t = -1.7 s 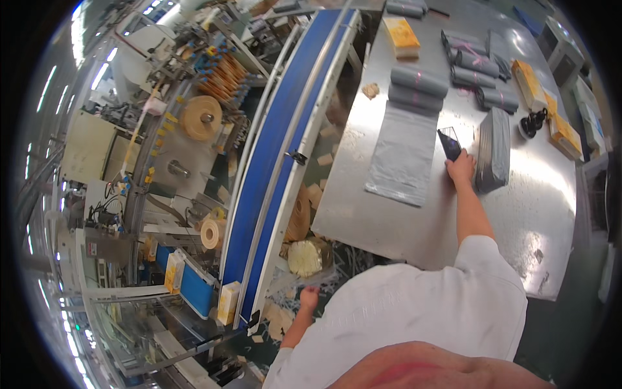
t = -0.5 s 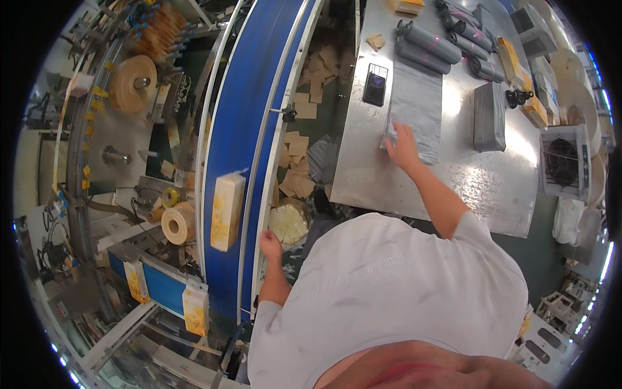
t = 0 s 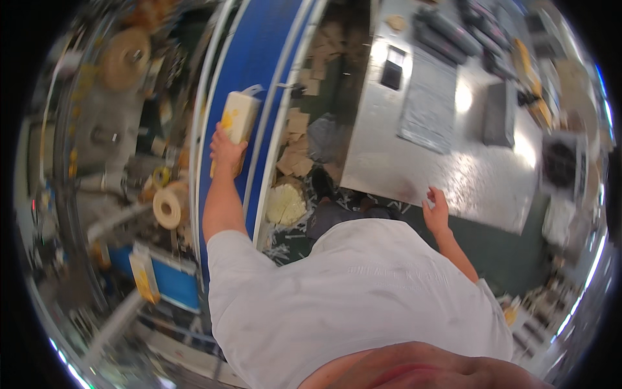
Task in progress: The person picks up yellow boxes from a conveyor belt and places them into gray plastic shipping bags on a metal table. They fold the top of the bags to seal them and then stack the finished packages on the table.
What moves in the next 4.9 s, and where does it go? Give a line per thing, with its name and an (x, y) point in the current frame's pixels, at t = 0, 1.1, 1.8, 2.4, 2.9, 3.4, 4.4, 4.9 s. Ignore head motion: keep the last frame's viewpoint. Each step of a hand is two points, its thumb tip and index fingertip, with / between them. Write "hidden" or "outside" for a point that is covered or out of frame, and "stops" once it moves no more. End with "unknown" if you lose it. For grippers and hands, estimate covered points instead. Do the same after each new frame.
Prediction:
yellow floral box: (235, 128) (475, 179) (498, 186) (511, 199) (511, 199) hidden hidden hidden
gray plastic mailer bag: (429, 105) (429, 105) (436, 90) (432, 90) (426, 127) (433, 125) stops
left hand: (245, 144)/(216, 122) (412, 126)/(400, 104) (427, 143)/(427, 123) (411, 132)/(404, 114) (387, 177)/(387, 173) (387, 169)/(380, 168) (399, 174)/(396, 171) (400, 179)/(397, 176)
right hand: (425, 202)/(430, 188) (426, 169)/(431, 156) (440, 148)/(444, 126) (440, 142)/(441, 138) (427, 186)/(429, 188) (419, 194)/(417, 190) (406, 172)/(402, 177) (404, 175)/(402, 175)

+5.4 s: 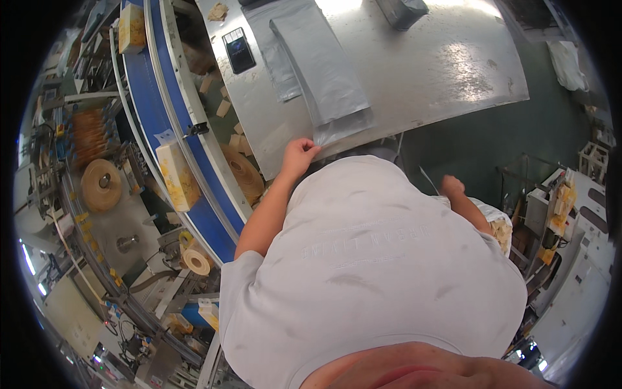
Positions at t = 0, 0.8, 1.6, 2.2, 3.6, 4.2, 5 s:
yellow floral box: hidden hidden hidden hidden (243, 290) (213, 239) (162, 148)
gray plastic mailer bag: (321, 70) (319, 61) (318, 46) (380, 68) (482, 73) stops
left hand: (319, 150)/(315, 148) (306, 132)/(310, 128) (304, 80)/(298, 82) (351, 112)/(353, 106) (243, 255)/(232, 263) (224, 230)/(204, 229) (188, 139)/(150, 136)
right hand: (442, 187)/(444, 182) (374, 112)/(367, 109) (354, 66)/(359, 64) (407, 94)/(409, 89) (355, 119)/(354, 94) unknown

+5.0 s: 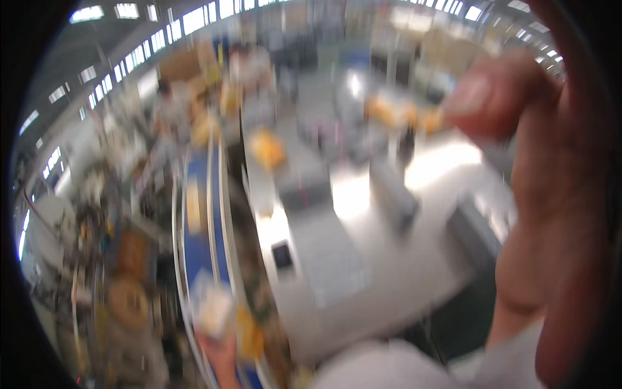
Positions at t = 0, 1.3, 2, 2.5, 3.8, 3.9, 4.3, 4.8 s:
yellow floral box: (227, 316) (363, 298) (359, 303) (359, 303) hidden hidden hidden hidden
gray plastic mailer bag: (328, 253) (321, 233) (320, 239) (345, 267) (338, 267) (338, 266) (331, 260) (332, 255)
left hand: (236, 315)/(204, 301) (346, 274)/(327, 263) (323, 283)/(320, 278) (340, 325)/(338, 324) (335, 326)/(341, 317) (336, 323)/(342, 316) (327, 321)/(329, 316) (319, 289)/(318, 295)
right hand: (449, 290)/(505, 198) (365, 273)/(351, 259) (360, 270)/(362, 270) (387, 305)/(387, 305) (441, 341)/(440, 338) (415, 311)/(410, 306) (381, 300)/(374, 301) (362, 272)/(366, 275)

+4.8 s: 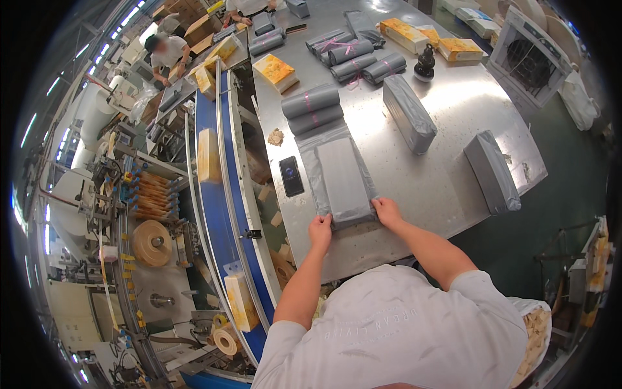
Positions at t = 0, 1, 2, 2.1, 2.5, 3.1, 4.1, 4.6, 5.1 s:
yellow floral box: hidden hidden (218, 276) (216, 268) (208, 245) (354, 229) (369, 230) (365, 243) (365, 243)
gray plastic mailer bag: (343, 181) (463, 190) (480, 178) stops
gray plastic mailer bag: hidden (337, 175) (337, 175) (337, 175) (337, 175) (337, 175) (337, 166) (334, 170) (353, 206)
left hand: (329, 215)/(327, 221) (368, 252)/(372, 248) (244, 291)/(228, 288) (243, 284)/(229, 280) (229, 254)/(215, 256) (352, 258)/(343, 243) (348, 204)/(330, 197) (332, 212)/(324, 205) (348, 258)/(348, 256)
right hand: (372, 201)/(377, 205) (475, 225)/(489, 210) (392, 248)/(387, 236) (397, 244)/(394, 233) (410, 265)/(413, 254) (367, 222)/(376, 201) (374, 215)/(360, 200) (374, 199)/(376, 200) (392, 242)/(392, 241)

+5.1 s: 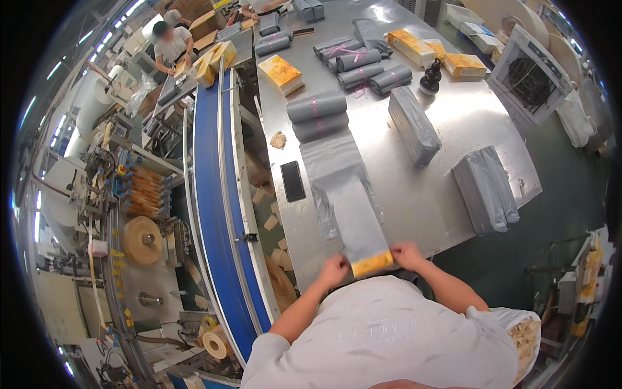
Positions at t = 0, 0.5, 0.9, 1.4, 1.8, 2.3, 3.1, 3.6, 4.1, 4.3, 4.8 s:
yellow floral box: hidden hidden hidden hidden hidden hidden hidden hidden (251, 373) (248, 364) (226, 321)
gray plastic mailer bag: (354, 214) (343, 201) (341, 200) (342, 207) (338, 197) (339, 190) (410, 210) (469, 201) stops
left hand: (347, 266)/(346, 264) (340, 264)/(335, 265) (338, 269)/(338, 266) (333, 272)/(336, 262) (331, 262)/(333, 260) (326, 233)/(323, 237) (388, 263)/(394, 248) (366, 266)/(367, 261) (271, 313)/(262, 308) (263, 347)/(247, 349) (241, 317)/(227, 313)
right hand: (391, 252)/(391, 250) (357, 262)/(358, 245) (339, 269)/(338, 264) (444, 309)/(444, 306) (382, 242)/(371, 242) (370, 219)/(373, 224) (438, 239)/(441, 223) (425, 234)/(431, 214) (427, 215)/(435, 200) (412, 223)/(419, 206) (409, 245)/(413, 227)

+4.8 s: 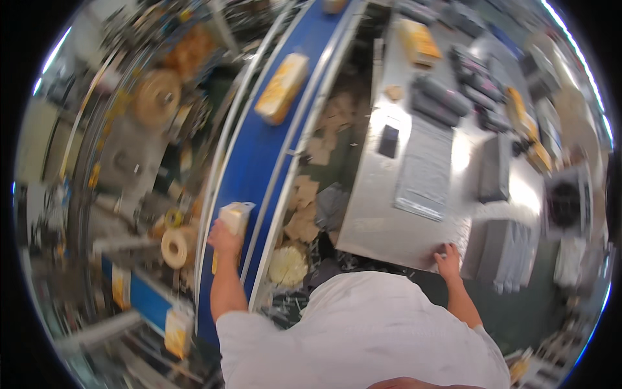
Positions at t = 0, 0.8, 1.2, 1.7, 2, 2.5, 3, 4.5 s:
yellow floral box: (230, 235) (459, 235) (477, 251) (475, 255) (474, 258) (474, 258) hidden hidden
gray plastic mailer bag: (424, 171) (424, 171) (435, 155) (433, 164) (420, 155) (413, 211) (426, 183) (432, 175)
left hand: (235, 234)/(221, 222) (410, 193)/(398, 172) (413, 203)/(415, 188) (406, 215)/(404, 193) (395, 188)/(394, 181) (376, 248)/(374, 245) (386, 234)/(380, 232) (397, 215)/(398, 211)
right hand: (437, 256)/(447, 244) (424, 234)/(426, 224) (433, 206)/(434, 189) (435, 219)/(439, 204) (428, 206)/(425, 203) (413, 268)/(411, 268) (401, 245)/(405, 230) (439, 226)/(437, 227)

